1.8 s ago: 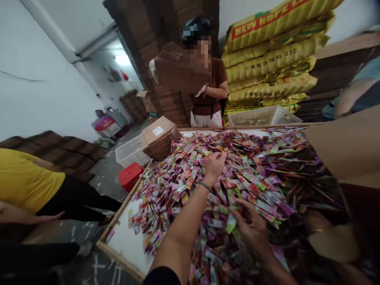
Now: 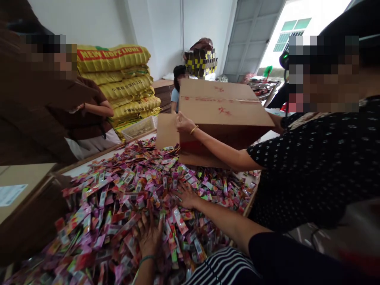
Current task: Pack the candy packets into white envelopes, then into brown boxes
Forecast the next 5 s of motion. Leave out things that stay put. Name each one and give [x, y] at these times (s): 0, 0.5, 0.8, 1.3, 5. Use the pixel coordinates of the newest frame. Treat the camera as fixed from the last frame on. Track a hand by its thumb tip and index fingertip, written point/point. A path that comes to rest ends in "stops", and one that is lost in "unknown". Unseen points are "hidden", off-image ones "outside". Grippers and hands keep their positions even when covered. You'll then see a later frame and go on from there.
pile of pink and purple candy packets: [148, 202] [150, 205] [150, 207] [158, 206] [204, 137]
right hand: [176, 203]/[172, 192] [176, 204]/[173, 192] [177, 205]/[173, 192] [177, 207]/[173, 192] [199, 132]/[192, 125]

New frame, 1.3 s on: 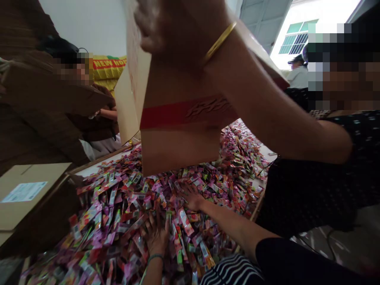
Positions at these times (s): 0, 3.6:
pile of pink and purple candy packets: [163, 206] [208, 139]
right hand: [182, 207]/[178, 193] [204, 134]/[197, 128]

